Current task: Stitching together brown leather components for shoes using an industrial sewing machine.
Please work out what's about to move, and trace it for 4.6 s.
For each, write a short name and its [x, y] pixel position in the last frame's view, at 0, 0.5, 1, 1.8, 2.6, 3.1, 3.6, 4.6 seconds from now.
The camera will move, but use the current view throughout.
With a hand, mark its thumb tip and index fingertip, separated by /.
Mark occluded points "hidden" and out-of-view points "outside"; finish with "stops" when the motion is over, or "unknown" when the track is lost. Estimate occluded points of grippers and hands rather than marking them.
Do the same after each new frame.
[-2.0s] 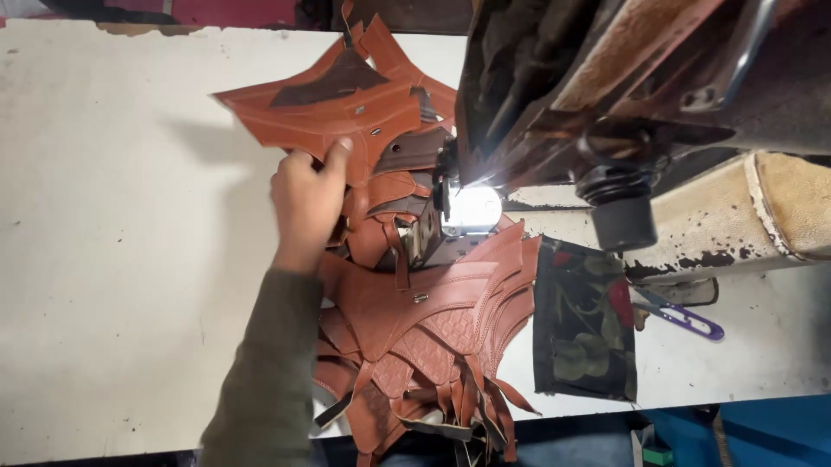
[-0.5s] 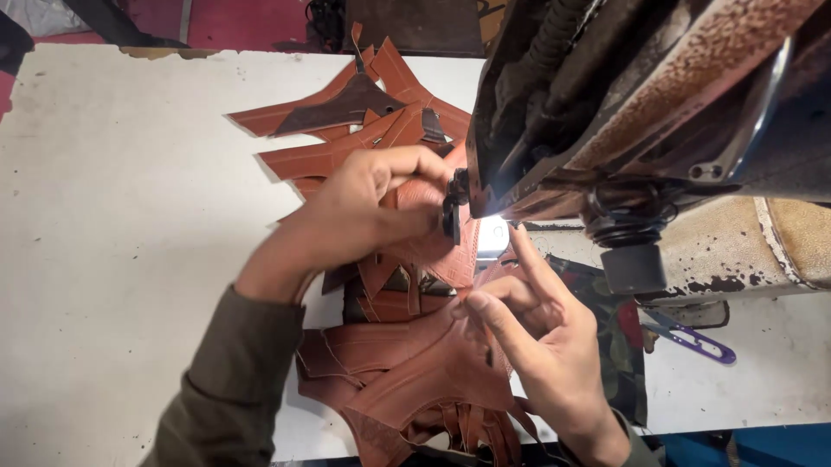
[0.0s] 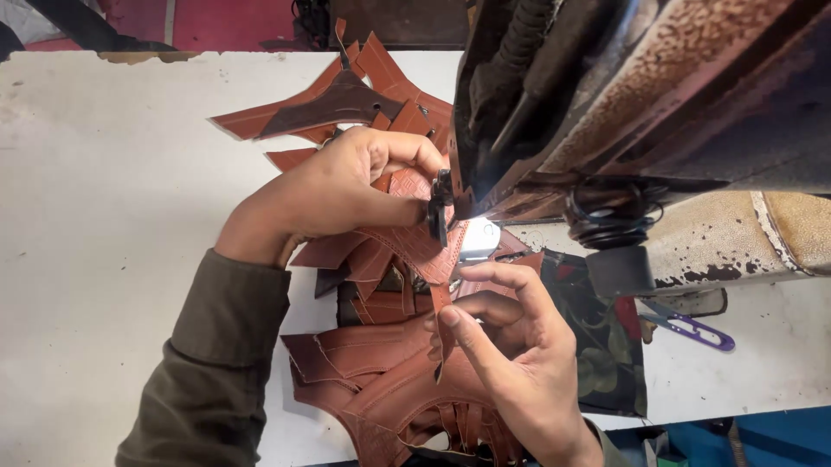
brown leather sandal upper: [415, 221] [410, 213] [389, 215] [438, 285] [439, 243] [427, 214] [437, 246] [423, 214]
left hand: [425, 217]/[443, 195] [425, 191]/[436, 187] [396, 238]/[428, 212] [416, 298]/[405, 260] [408, 224]/[424, 208] [414, 205]/[426, 194] [430, 274]/[426, 230] [419, 236]/[432, 195]
right hand: [454, 321]/[467, 274] [467, 306]/[458, 258] [512, 273]/[466, 221] [487, 342]/[483, 283] [481, 291]/[484, 210] [487, 250]/[465, 225] [503, 286]/[512, 226] [471, 299]/[486, 231]

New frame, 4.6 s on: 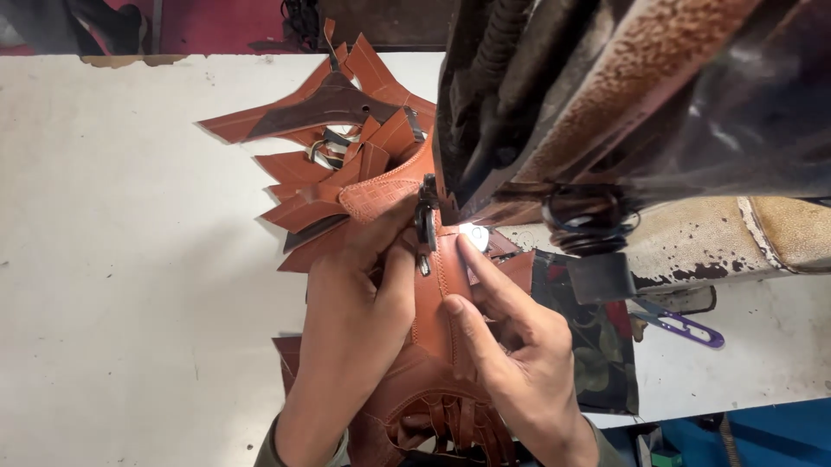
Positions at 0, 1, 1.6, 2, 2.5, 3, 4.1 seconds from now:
brown leather sandal upper: [409, 221] [437, 251] [408, 192] [412, 178] [396, 157] [371, 195] [369, 142]
brown leather sandal upper: [448, 359] [448, 359] [448, 359] [448, 359] [448, 359] [448, 359] [423, 237]
left hand: [401, 245]/[414, 203] [409, 257]/[417, 230] [412, 222]/[429, 212] [420, 226]/[431, 201] [376, 198]/[396, 181] [379, 263]/[346, 209] [422, 224]/[422, 175]
right hand: [455, 306]/[469, 238] [547, 243]/[550, 227] [750, 331]/[738, 298] unknown

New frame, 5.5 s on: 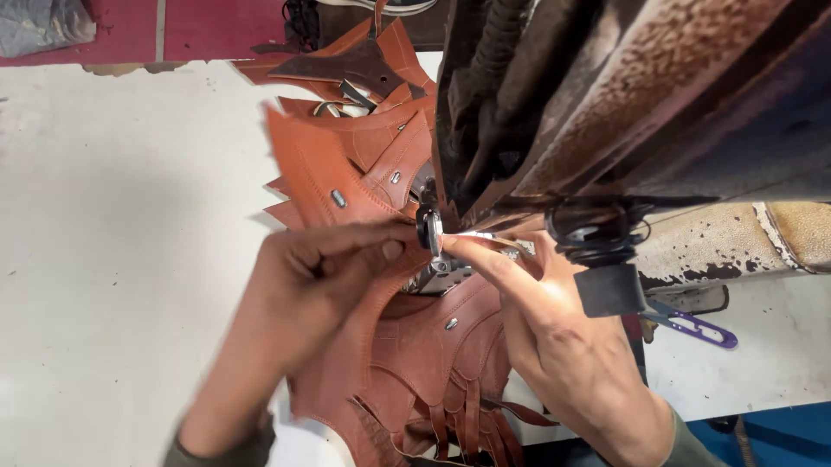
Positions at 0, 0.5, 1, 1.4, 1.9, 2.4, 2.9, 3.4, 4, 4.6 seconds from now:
brown leather sandal upper: [370, 227] [389, 298] [407, 310] [429, 293] [418, 232] [398, 240] [413, 243] [443, 252] [452, 263] [424, 226]
left hand: [389, 262]/[410, 239] [401, 299]/[400, 267] [392, 293]/[390, 234] [397, 267]/[408, 235] [396, 239]/[405, 218] [389, 259]/[409, 231] [420, 274]/[412, 228] [394, 214]/[396, 172] [406, 277]/[420, 243] [411, 262]/[418, 231]
right hand: [511, 293]/[449, 237] [456, 348]/[451, 291] [470, 353]/[464, 293] [447, 356]/[464, 263] [484, 285]/[464, 235] [466, 302]/[485, 245] [474, 342]/[475, 263] [470, 326]/[484, 246] [526, 254]/[539, 249] [617, 338]/[618, 310]

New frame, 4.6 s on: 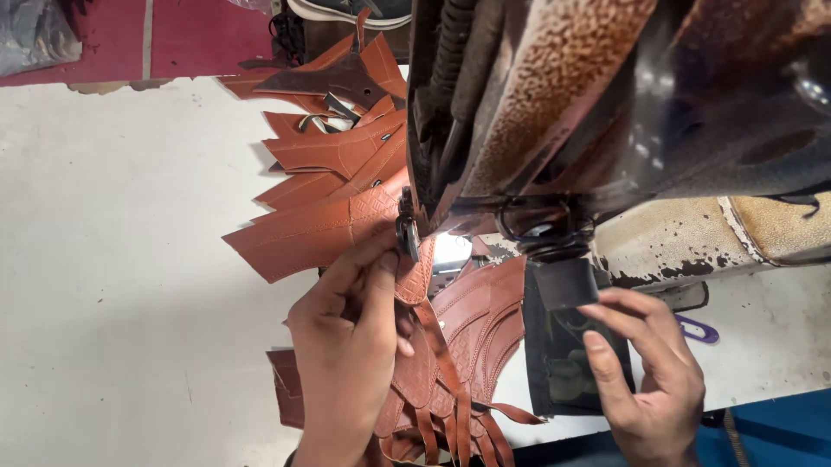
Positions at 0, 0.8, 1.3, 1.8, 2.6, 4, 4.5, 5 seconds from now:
brown leather sandal upper: [383, 227] [385, 206] [364, 142] [350, 183] stops
brown leather sandal upper: [422, 357] [422, 357] [422, 357] [416, 357] [391, 246] [369, 218] [373, 233] [370, 240]
left hand: [386, 265]/[394, 235] [378, 261]/[311, 211] [339, 151]/[333, 125] [435, 375]/[395, 347] [402, 233]/[407, 220] [380, 215]/[398, 203] [383, 219]/[398, 207] [379, 226]/[392, 216]
right hand: [590, 336]/[591, 309] [702, 447]/[698, 417] unknown

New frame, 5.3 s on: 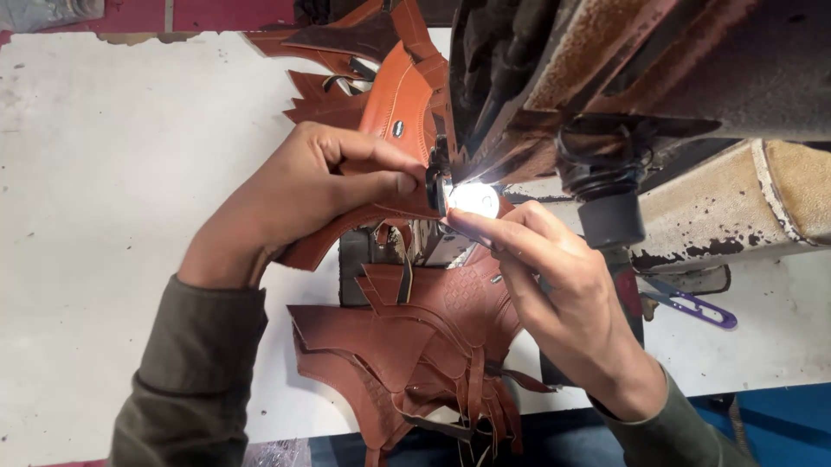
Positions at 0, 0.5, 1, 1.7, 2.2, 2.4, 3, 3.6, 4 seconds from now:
brown leather sandal upper: [396, 175] [390, 192] [393, 223] [425, 249] [434, 217] [432, 184] [429, 215] [421, 211] [429, 198]
left hand: [406, 182]/[424, 172] [396, 196]/[418, 186] [403, 241]/[410, 216] [408, 229]/[402, 180] [407, 201]/[421, 182] [405, 190]/[418, 172] [419, 239]/[421, 198] [427, 227]/[419, 177] [408, 202]/[420, 163]
right hand: [502, 253]/[458, 206] [508, 252]/[460, 202] [518, 243]/[454, 194] [473, 304]/[471, 246] [467, 278]/[476, 193] [502, 250]/[486, 195] [485, 278]/[502, 220] [472, 283]/[476, 212] [470, 259]/[482, 191]

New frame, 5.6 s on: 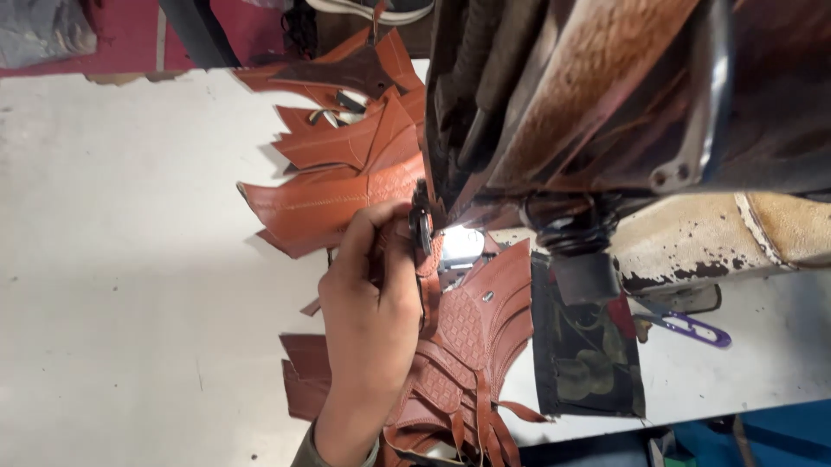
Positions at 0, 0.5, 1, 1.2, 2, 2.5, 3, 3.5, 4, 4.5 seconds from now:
brown leather sandal upper: [390, 201] [345, 183] [338, 216] [347, 206] stops
brown leather sandal upper: [465, 324] [465, 324] [465, 324] [450, 328] [393, 268] [389, 239] [380, 224] [345, 246] [386, 302] [395, 291]
left hand: [400, 227]/[414, 216] [313, 214]/[330, 202] [349, 278]/[308, 225] [369, 298]/[347, 271] [392, 228]/[376, 179] [416, 207]/[418, 210] [403, 196]/[408, 194] [366, 256]/[394, 232] [398, 320]/[395, 272] [386, 272]/[383, 233]

